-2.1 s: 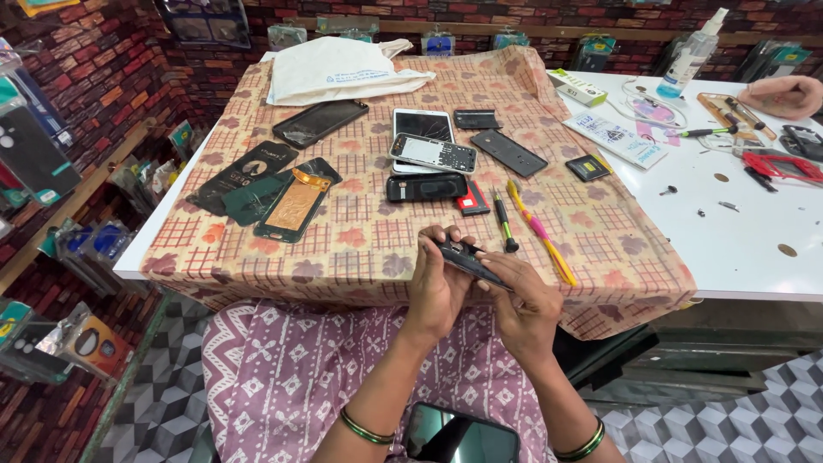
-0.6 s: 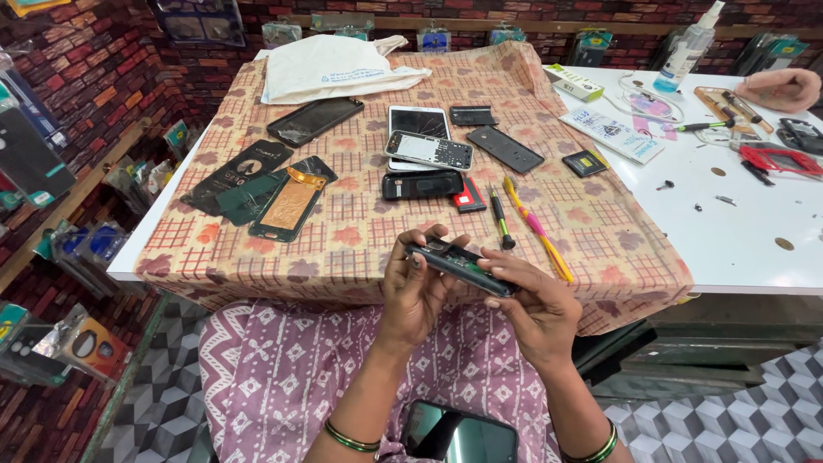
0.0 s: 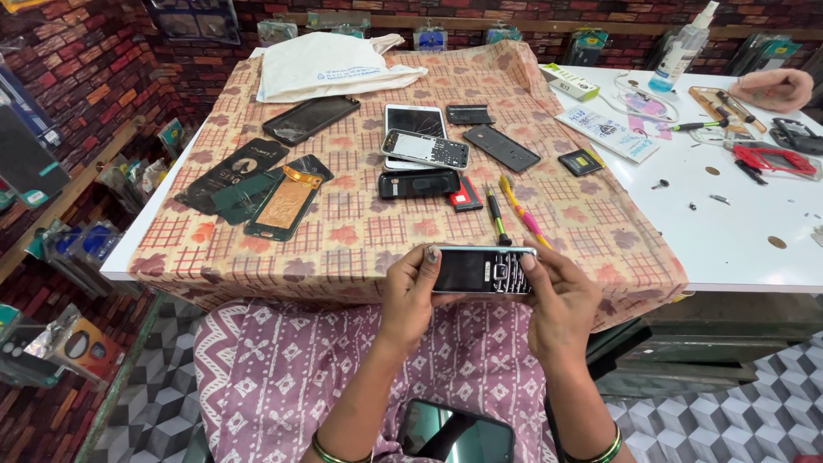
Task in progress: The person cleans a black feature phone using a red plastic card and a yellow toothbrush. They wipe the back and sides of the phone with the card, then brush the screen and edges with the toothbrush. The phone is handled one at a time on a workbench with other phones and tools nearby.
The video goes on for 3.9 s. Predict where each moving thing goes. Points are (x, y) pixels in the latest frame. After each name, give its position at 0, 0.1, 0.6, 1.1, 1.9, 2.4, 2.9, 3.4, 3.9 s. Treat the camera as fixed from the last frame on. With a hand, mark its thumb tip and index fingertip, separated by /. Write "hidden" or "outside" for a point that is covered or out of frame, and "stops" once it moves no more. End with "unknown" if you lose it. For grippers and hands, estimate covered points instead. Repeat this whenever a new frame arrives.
black feature phone: (481, 270) (478, 270) (485, 278) (495, 279) (498, 287) (474, 280) (475, 285) (479, 290) (458, 277)
left hand: (435, 248)/(456, 258) (435, 251)/(454, 255) (433, 253)/(460, 268) (457, 293)/(462, 264) (462, 295)/(470, 273) (432, 279)/(444, 261) (436, 285)/(446, 269) (445, 291)/(453, 279) (413, 257)/(429, 239)
right hand: (527, 260)/(528, 243) (528, 257)/(521, 237) (508, 277)/(505, 266) (512, 280)/(510, 265) (509, 300)/(512, 274) (506, 299)/(492, 273) (502, 295)/(500, 272) (495, 301)/(497, 281) (515, 269)/(504, 251)

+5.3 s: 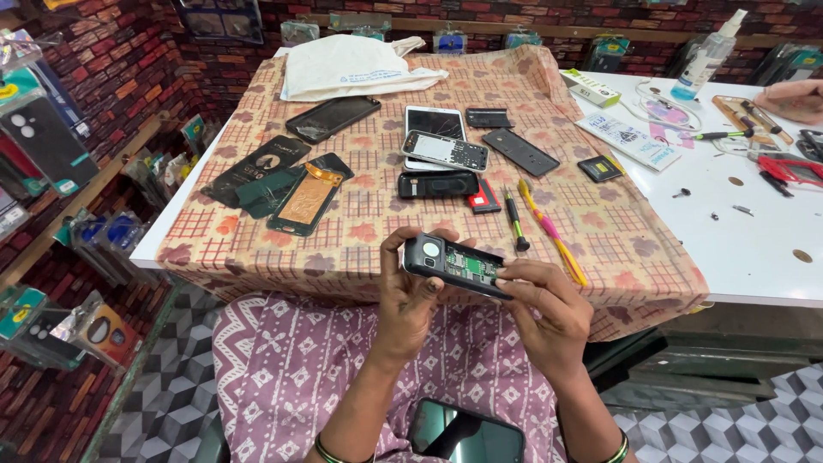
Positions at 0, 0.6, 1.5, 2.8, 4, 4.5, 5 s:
black feature phone: (459, 266) (445, 282) (462, 299) (472, 315) (399, 250) (418, 205) (425, 210)
black phone back cover: (437, 184) (437, 184) (437, 184) (437, 184) (437, 184) (444, 182) (371, 190)
left hand: (440, 282)/(420, 229) (413, 277)/(426, 216) (439, 295)/(472, 263) (465, 285)/(496, 290) (361, 229)/(398, 209) (382, 183)/(418, 162) (392, 183)/(429, 169)
right hand: (502, 295)/(502, 282) (476, 343)/(467, 325) (454, 339)/(496, 310) (487, 299)/(491, 263) (501, 265)/(502, 256) (468, 209)/(481, 196) (499, 222)/(503, 198)

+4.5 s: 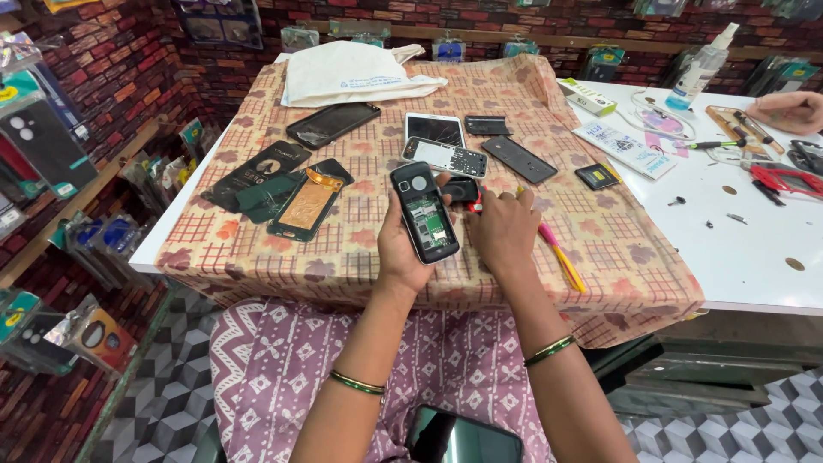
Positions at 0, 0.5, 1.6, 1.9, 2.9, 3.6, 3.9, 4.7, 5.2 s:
black feature phone: (424, 212) (431, 218) (433, 219) (431, 217) (436, 217) (439, 220) (442, 220) (430, 215) (426, 215)
red card-shaped phone battery: (475, 205) (492, 214) (474, 225) (451, 232) (439, 230) (437, 231) (439, 232) (433, 227) (430, 224)
black phone back cover: (453, 190) (398, 200) stops
left hand: (389, 190)/(425, 170) (400, 190)/(436, 177) (404, 189)/(454, 188) (399, 189)/(452, 186) (407, 192)/(455, 191) (410, 193)/(456, 196) (413, 194)/(458, 200) (430, 203)/(450, 190) (404, 200)/(437, 193)
right hand: (472, 217)/(486, 205) (503, 231)/(508, 208) (485, 244)/(501, 223) (453, 261)/(478, 227) (436, 261)/(454, 233) (457, 256)/(464, 232) (449, 258)/(466, 232) (456, 246)/(473, 229) (464, 253)/(462, 233)

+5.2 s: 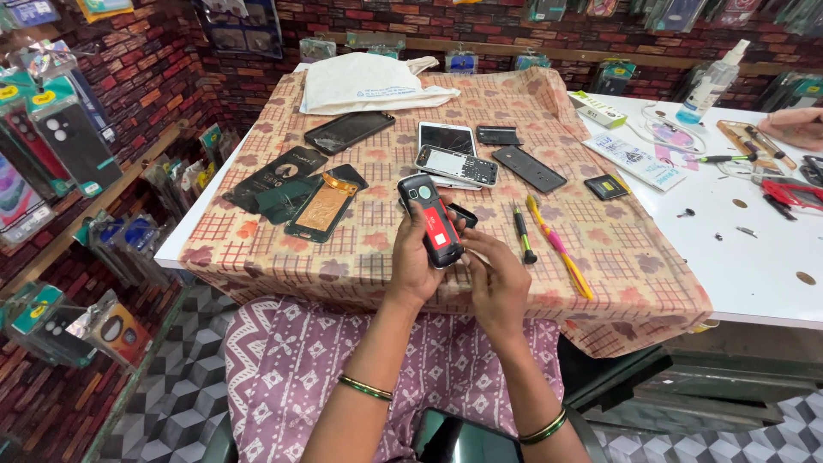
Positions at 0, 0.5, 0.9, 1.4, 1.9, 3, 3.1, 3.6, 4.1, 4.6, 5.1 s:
black feature phone: (431, 220) (426, 223) (447, 204) (455, 203) (457, 201) (424, 206) (425, 209) (427, 210) (433, 214) (428, 220) (428, 219)
yellow and pink toothbrush: (557, 243) (557, 243) (557, 243) (557, 243) (557, 243) (551, 240) (550, 239) (551, 240) (512, 256) (508, 280) (512, 277)
left hand: (410, 204)/(442, 198) (393, 207)/(427, 201) (435, 212)/(423, 179) (442, 213)/(435, 187) (445, 212)/(448, 199) (404, 205)/(423, 204) (405, 205)/(425, 205) (418, 204)/(439, 198) (407, 201)/(443, 192) (397, 203)/(438, 194) (400, 202)/(440, 193)
right hand: (469, 256)/(466, 237) (448, 264)/(454, 242) (467, 248)/(476, 229) (479, 242)/(477, 226) (482, 239)/(478, 224) (544, 264)/(552, 246) (546, 258)/(552, 243) (552, 265)/(562, 238) (515, 285)/(515, 252) (534, 298)/(515, 275) (541, 295)/(522, 271)

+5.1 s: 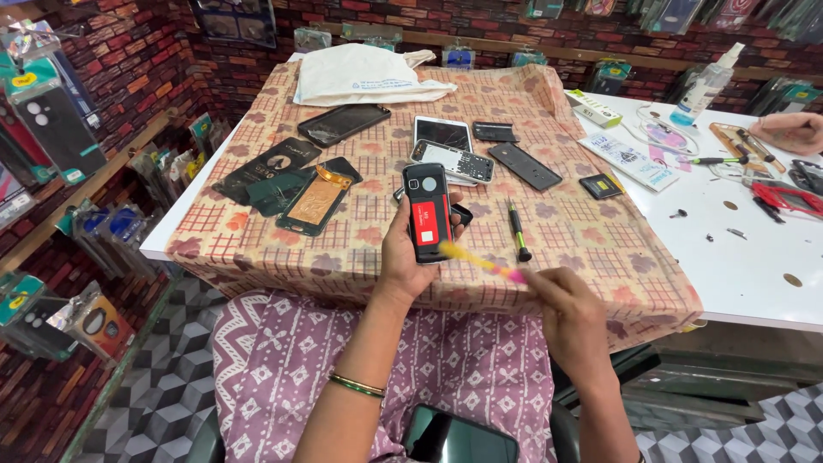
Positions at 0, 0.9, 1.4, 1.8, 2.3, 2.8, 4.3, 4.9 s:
black feature phone: (428, 213) (446, 223) (459, 229) (464, 227) (465, 221) (463, 218) (412, 219) (414, 216)
red card-shaped phone battery: (426, 223) (444, 234) (455, 236) (461, 239) (462, 233) (462, 229) (407, 221) (407, 217)
yellow and pink toothbrush: (512, 274) (502, 260) (508, 261) (520, 256) (496, 266) (497, 269) (477, 296) (511, 283)
left hand: (400, 196)/(441, 188) (436, 202)/(464, 204) (476, 244)/(479, 222) (477, 249)/(485, 221) (478, 241)/(483, 224) (475, 241)/(476, 216) (383, 204)/(424, 195) (390, 199)/(431, 185)
right hand: (541, 293)/(522, 268) (512, 281)/(510, 257) (523, 277)/(526, 255) (525, 279)/(527, 255) (515, 288)/(511, 265) (522, 287)/(515, 266) (496, 326)/(492, 292) (530, 313)/(526, 280)

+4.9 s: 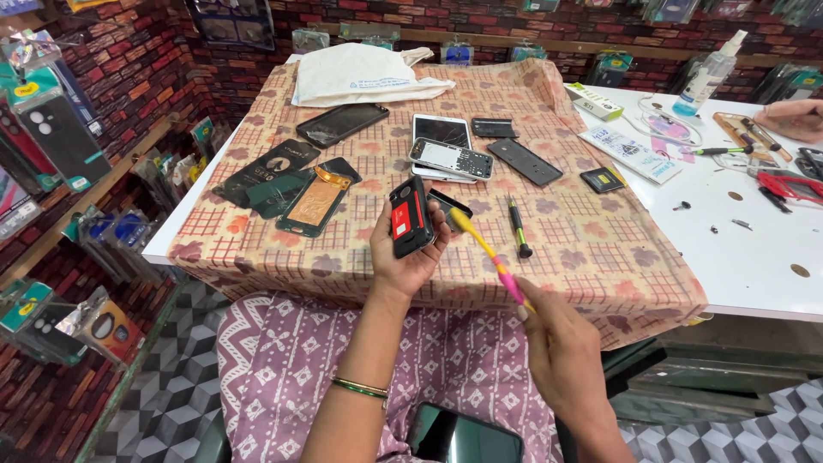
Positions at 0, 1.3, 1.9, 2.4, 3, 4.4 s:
red card-shaped phone battery: (404, 217) (415, 232) (424, 236) (428, 236) (424, 234) (418, 221)
yellow and pink toothbrush: (508, 280) (480, 284) (486, 282) (509, 249) (479, 236) (502, 265)
left hand: (386, 200)/(426, 184) (416, 210)/(427, 193) (417, 211)/(425, 188) (425, 215)/(426, 189) (427, 223)/(425, 193) (373, 203)/(416, 191)
right hand: (527, 310)/(522, 277) (491, 318)/(490, 281) (504, 315)/(498, 284) (476, 276)/(490, 256) (450, 256)/(463, 242) (525, 285)/(516, 266)

